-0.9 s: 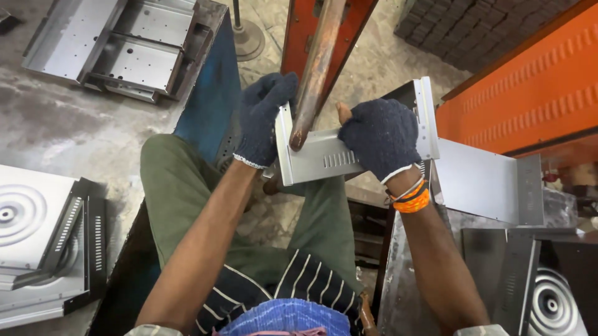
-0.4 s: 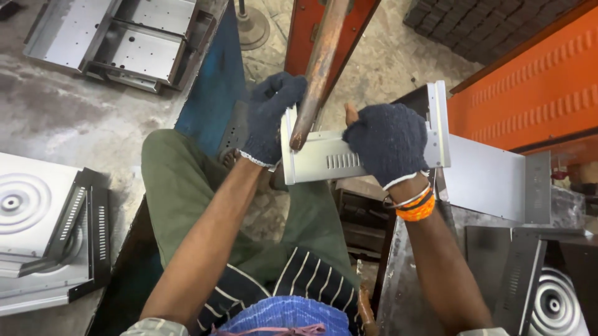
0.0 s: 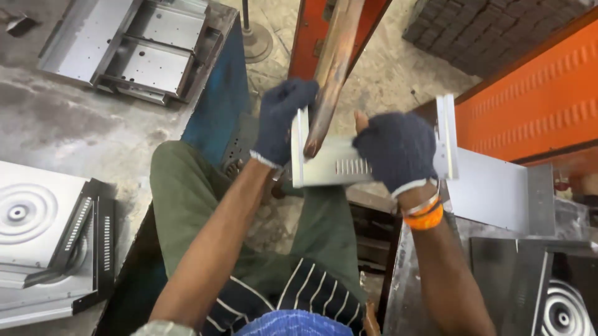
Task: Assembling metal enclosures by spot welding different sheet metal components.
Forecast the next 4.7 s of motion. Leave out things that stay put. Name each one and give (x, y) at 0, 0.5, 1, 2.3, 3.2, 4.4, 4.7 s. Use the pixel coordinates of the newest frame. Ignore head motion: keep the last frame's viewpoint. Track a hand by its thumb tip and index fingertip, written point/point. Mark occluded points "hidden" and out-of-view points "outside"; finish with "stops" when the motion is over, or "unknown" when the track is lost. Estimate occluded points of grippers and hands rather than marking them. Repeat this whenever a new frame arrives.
vented sheet metal enclosure: (372, 154) (371, 137) (368, 168) (244, 134) (252, 126) (274, 116) (274, 117)
left hand: (309, 88)/(310, 98) (308, 70)/(308, 84) (301, 102)/(302, 114) (302, 117)/(268, 136) (302, 102)/(274, 121) (323, 100)/(297, 113) (318, 111)/(294, 118)
right hand: (353, 119)/(370, 140) (351, 104)/(371, 124) (345, 135)/(363, 156) (345, 120)/(333, 140) (351, 121)/(341, 136) (367, 118)/(351, 136) (369, 124)/(348, 139)

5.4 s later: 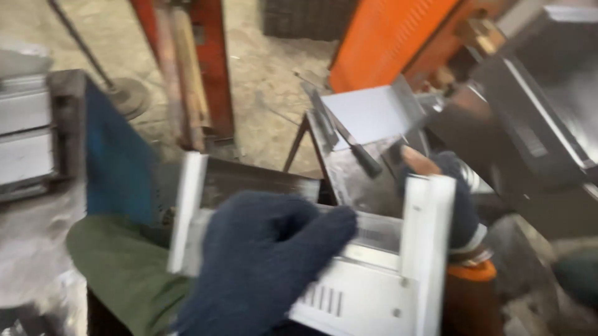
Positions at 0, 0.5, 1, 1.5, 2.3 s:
vented sheet metal enclosure: (318, 247) (427, 258) (422, 234) (431, 211) (427, 205)
left hand: (344, 218)/(314, 250) (391, 256)/(379, 210) (361, 213)/(374, 196) (364, 197)/(359, 167) (354, 197)/(347, 173)
right hand: (406, 157)/(407, 180) (422, 263)/(421, 292) (377, 231)/(399, 237) (384, 199)/(401, 211) (383, 195)/(397, 207)

